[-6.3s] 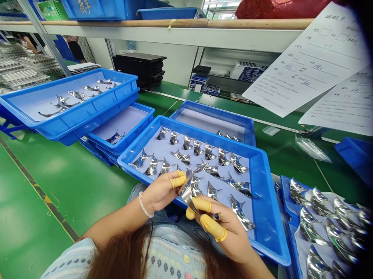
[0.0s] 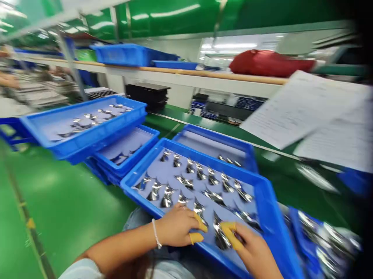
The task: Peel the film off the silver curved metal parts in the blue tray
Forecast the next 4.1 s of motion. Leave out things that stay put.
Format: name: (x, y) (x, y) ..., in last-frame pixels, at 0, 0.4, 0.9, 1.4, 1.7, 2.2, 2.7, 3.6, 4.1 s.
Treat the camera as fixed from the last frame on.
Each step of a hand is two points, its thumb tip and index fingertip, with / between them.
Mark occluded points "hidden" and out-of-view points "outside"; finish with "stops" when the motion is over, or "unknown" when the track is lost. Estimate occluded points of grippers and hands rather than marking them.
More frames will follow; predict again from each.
silver curved metal part: (242, 191) (246, 192) (235, 196) (218, 221) (223, 229) (210, 221) (208, 224) (211, 215) (207, 217)
left hand: (204, 245)/(207, 234) (205, 236)/(209, 233) (207, 221)/(211, 218) (215, 233)/(211, 234) (218, 246)/(212, 243) (205, 218)/(201, 225) (206, 209)/(204, 216) (204, 212)/(203, 210) (206, 220)/(201, 218)
right hand: (226, 231)/(220, 234) (247, 201)/(252, 202) (245, 212)/(241, 214) (220, 242)/(212, 245) (216, 243)/(213, 248) (213, 248)/(206, 253) (227, 263)/(203, 241) (222, 240)/(218, 245) (215, 243)/(212, 247)

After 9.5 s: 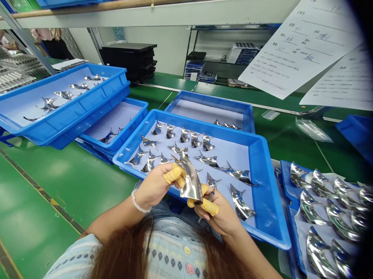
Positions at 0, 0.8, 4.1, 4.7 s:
silver curved metal part: (190, 181) (230, 152) (238, 155) (238, 155)
silver curved metal part: (207, 143) (207, 143) (182, 179) (185, 174)
left hand: (182, 169)/(181, 181) (190, 169)/(192, 165) (180, 169)/(177, 175) (178, 166)/(179, 173)
right hand: (200, 200)/(198, 203) (227, 163)/(228, 167) (198, 210)/(187, 198) (198, 198)/(194, 200)

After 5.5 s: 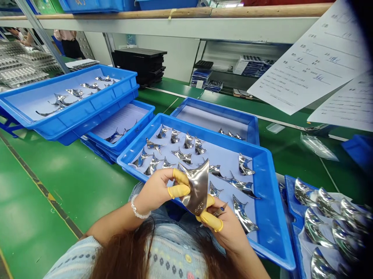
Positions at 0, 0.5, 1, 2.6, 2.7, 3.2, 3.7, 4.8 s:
silver curved metal part: (196, 188) (201, 180) (226, 155) (229, 158) stops
silver curved metal part: (199, 146) (199, 146) (199, 146) (190, 182) (193, 185) (207, 199) (205, 201) (203, 219)
left hand: (191, 190)/(187, 188) (188, 173)/(189, 174) (189, 180)/(194, 180) (188, 188)/(184, 190) (192, 195)/(187, 195) (194, 210)/(192, 203) (195, 214)/(195, 203) (194, 211)/(193, 210)
right hand: (198, 216)/(199, 213) (209, 195)/(212, 203) (224, 162)/(227, 162) (204, 194)/(198, 187) (201, 201)/(199, 195) (198, 211)/(196, 208) (196, 211)/(194, 210) (228, 233)/(206, 218)

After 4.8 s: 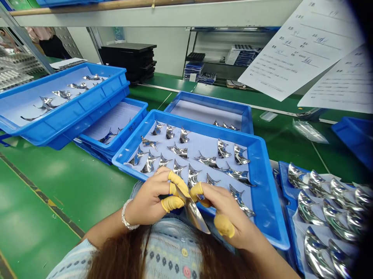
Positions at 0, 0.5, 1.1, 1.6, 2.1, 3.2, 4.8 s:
silver curved metal part: (195, 212) (193, 212) (191, 211) (192, 212) (191, 212) (181, 186) hidden
left hand: (187, 205)/(188, 204) (187, 205)/(188, 204) (186, 204)/(188, 203) (186, 203)/(189, 203) (186, 203)/(188, 201) (177, 161)/(179, 175) (179, 168)/(183, 166)
right hand: (220, 224)/(200, 210) (201, 241)/(206, 210) (199, 244)/(204, 211) (200, 245)/(201, 212) (198, 239)/(204, 217) (188, 204)/(182, 200) unknown

